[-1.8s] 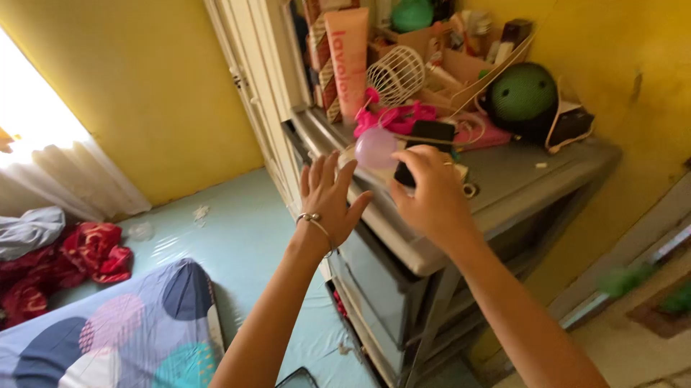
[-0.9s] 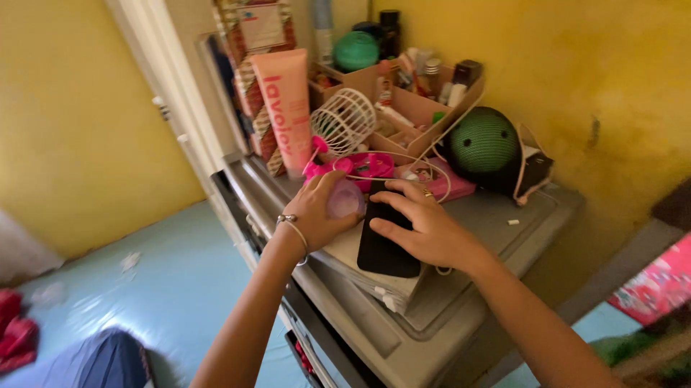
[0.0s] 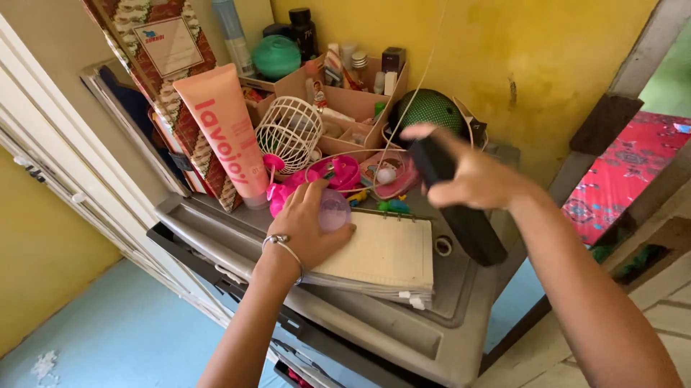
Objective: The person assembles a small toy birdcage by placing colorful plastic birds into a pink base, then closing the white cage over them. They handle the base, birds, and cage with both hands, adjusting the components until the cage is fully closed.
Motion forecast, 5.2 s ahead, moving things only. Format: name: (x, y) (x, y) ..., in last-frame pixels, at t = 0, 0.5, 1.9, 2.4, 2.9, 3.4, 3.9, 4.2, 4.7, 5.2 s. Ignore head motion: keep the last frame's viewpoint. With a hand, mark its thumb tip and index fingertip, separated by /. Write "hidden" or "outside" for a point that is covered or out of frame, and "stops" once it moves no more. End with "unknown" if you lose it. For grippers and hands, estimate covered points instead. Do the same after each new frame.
translucent purple plastic dome: (334, 211) (368, 203) (349, 197) (332, 198) (315, 221) stops
black rectangular case: (456, 197) (444, 159) (440, 147) stops
white toy birdcage with pink hook: (288, 134) (288, 134) (288, 134) (288, 134) (289, 135) (292, 136) (292, 136) (301, 130) (302, 111) (330, 99)
thin white cable: (387, 172) (387, 172) (379, 153) (382, 143) (391, 169) stops
left hand: (349, 228)/(319, 176) (367, 231)/(340, 180) (365, 224)/(341, 182) (354, 233)/(328, 175) (290, 188)/(280, 179) (281, 202)/(261, 187) (273, 194)/(268, 197) (276, 193)/(263, 183) (317, 201)/(277, 167) (316, 199)/(270, 170)
right hand: (433, 201)/(402, 139) (426, 153)/(455, 102) (371, 172)/(362, 169) (353, 152)/(340, 143) (305, 175)/(285, 141) (308, 180)/(288, 138) (296, 168)/(307, 149) (297, 148)/(309, 140) (328, 103)/(329, 111) (346, 102)/(350, 107)

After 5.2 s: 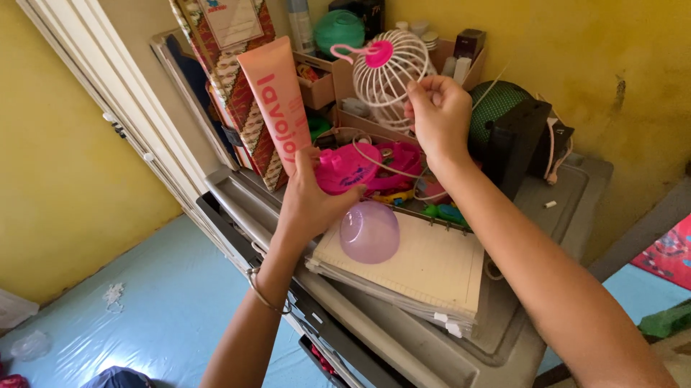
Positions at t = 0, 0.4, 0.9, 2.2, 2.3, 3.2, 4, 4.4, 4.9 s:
round pink toy cage base: (362, 168) (359, 175) (363, 175) (352, 154) stops
thin white cable: (405, 172) (380, 168) (441, 128) (443, 136) stops
left hand: (360, 188)/(316, 151) (361, 196)/(318, 156) (360, 196)/(318, 160) (326, 162)/(322, 151) (326, 161)/(326, 152) (296, 147)/(322, 125) (331, 182)/(320, 119) (358, 175)/(342, 135) (319, 179)/(323, 106)
right hand: (410, 84)/(413, 89) (383, 174)/(387, 155) (433, 132)/(432, 130) (379, 131)/(379, 135) (377, 129)/(377, 133) (382, 124)/(378, 129) (383, 124)/(373, 126) (376, 127)/(371, 121) (378, 132)/(371, 138)

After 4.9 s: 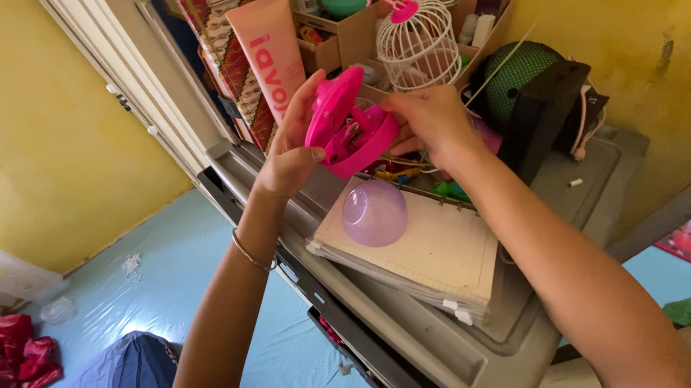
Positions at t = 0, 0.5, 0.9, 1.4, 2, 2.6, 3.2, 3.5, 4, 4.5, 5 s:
round pink toy cage base: (350, 126) (356, 133) (357, 128) (355, 132) (358, 111) (358, 124) (369, 122) (370, 122) (370, 123) (362, 124) (351, 123)
left hand: (321, 158)/(323, 73) (319, 167)/(343, 90) (337, 158)/(337, 87) (357, 176)/(353, 96) (317, 110)/(341, 99) (318, 122)/(346, 114) (335, 126)/(346, 122) (336, 127)/(342, 123) (337, 128)/(344, 123) (320, 122)/(344, 116) (344, 131)/(331, 120)
right hand: (388, 102)/(380, 110) (386, 93)/(379, 111) (386, 90)/(372, 104) (387, 81)/(371, 97) (390, 83)/(377, 71) (362, 108)/(363, 97) (387, 89)/(384, 96) (385, 92)/(384, 98) (386, 93)/(385, 100) (373, 104)/(385, 98) (360, 106)/(378, 100)

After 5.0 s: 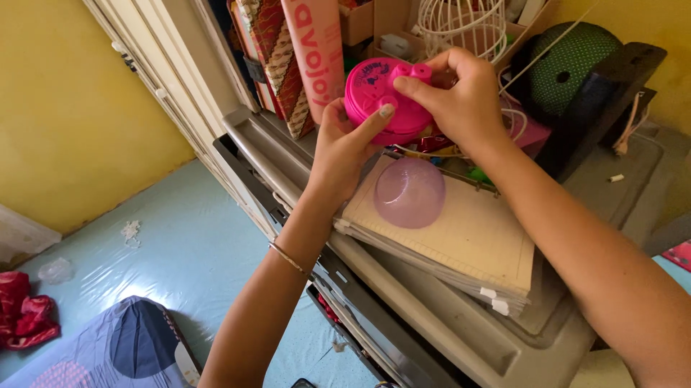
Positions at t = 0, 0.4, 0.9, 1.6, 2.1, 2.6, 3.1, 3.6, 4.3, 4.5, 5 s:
left hand: (381, 108)/(364, 95) (377, 120)/(357, 92) (358, 103)/(362, 82) (370, 108)/(366, 81) (374, 116)/(363, 79) (368, 116)/(358, 85) (372, 120)/(356, 86) (369, 119)/(356, 84) (364, 113)/(350, 91) (364, 116)/(348, 88) (361, 112)/(353, 86)
right hand: (400, 82)/(419, 77) (405, 72)/(417, 75) (404, 74)/(421, 77) (411, 68)/(421, 75) (412, 67)/(422, 73) (402, 77)/(421, 79) (401, 80)/(417, 82) (400, 83)/(423, 82) (391, 83)/(403, 93) (401, 77)/(406, 62) (400, 71)/(391, 73)

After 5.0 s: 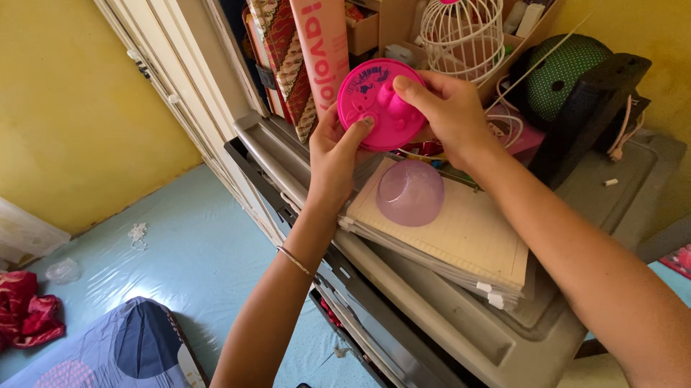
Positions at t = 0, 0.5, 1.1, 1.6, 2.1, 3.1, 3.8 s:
right hand: (402, 81)/(393, 83) (406, 85)/(390, 83) (405, 82)/(392, 82) (398, 122)/(396, 76) (391, 122)/(392, 63) (391, 147)/(395, 63) (399, 133)/(398, 62)

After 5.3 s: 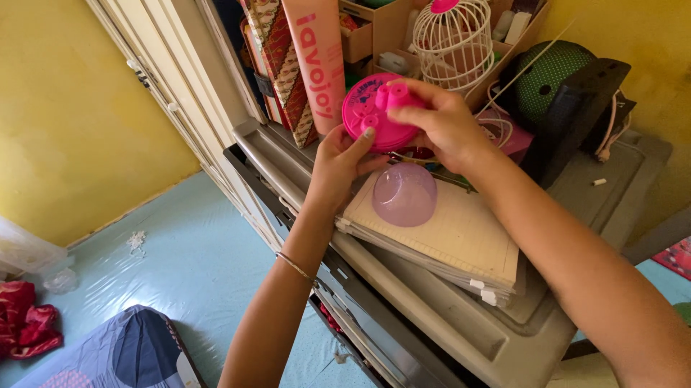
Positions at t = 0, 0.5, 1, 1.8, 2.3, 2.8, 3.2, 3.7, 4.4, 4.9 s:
white toy birdcage with pink hook: (452, 44) (452, 44) (454, 29) (435, 4) (444, 46) (426, 72) stops
round pink toy cage base: (383, 112) (379, 112) (369, 110) (372, 123) (365, 120) (365, 116) (367, 116) (364, 116) (375, 115) (373, 112)
yellow toy bird with green wings: hidden hidden (434, 156) (434, 156) (434, 156) (442, 137) (449, 120) (458, 98) (407, 67) (394, 69)
left hand: (368, 130)/(371, 122) (363, 129)/(362, 115) (363, 132)/(350, 108) (368, 132)/(359, 111) (350, 131)/(346, 109) (350, 133)/(349, 108) (350, 131)/(349, 108) (349, 130)/(347, 108) (367, 133)/(348, 101) (369, 133)/(343, 103)
right hand: (394, 111)/(388, 85) (391, 140)/(386, 90) (429, 59)/(422, 45) (412, 37)/outside (412, 67)/outside (442, 143)/(462, 124) (440, 165)/(425, 146) (442, 116)/(454, 96) (422, 75)/(416, 49) (408, 73)/(392, 47)

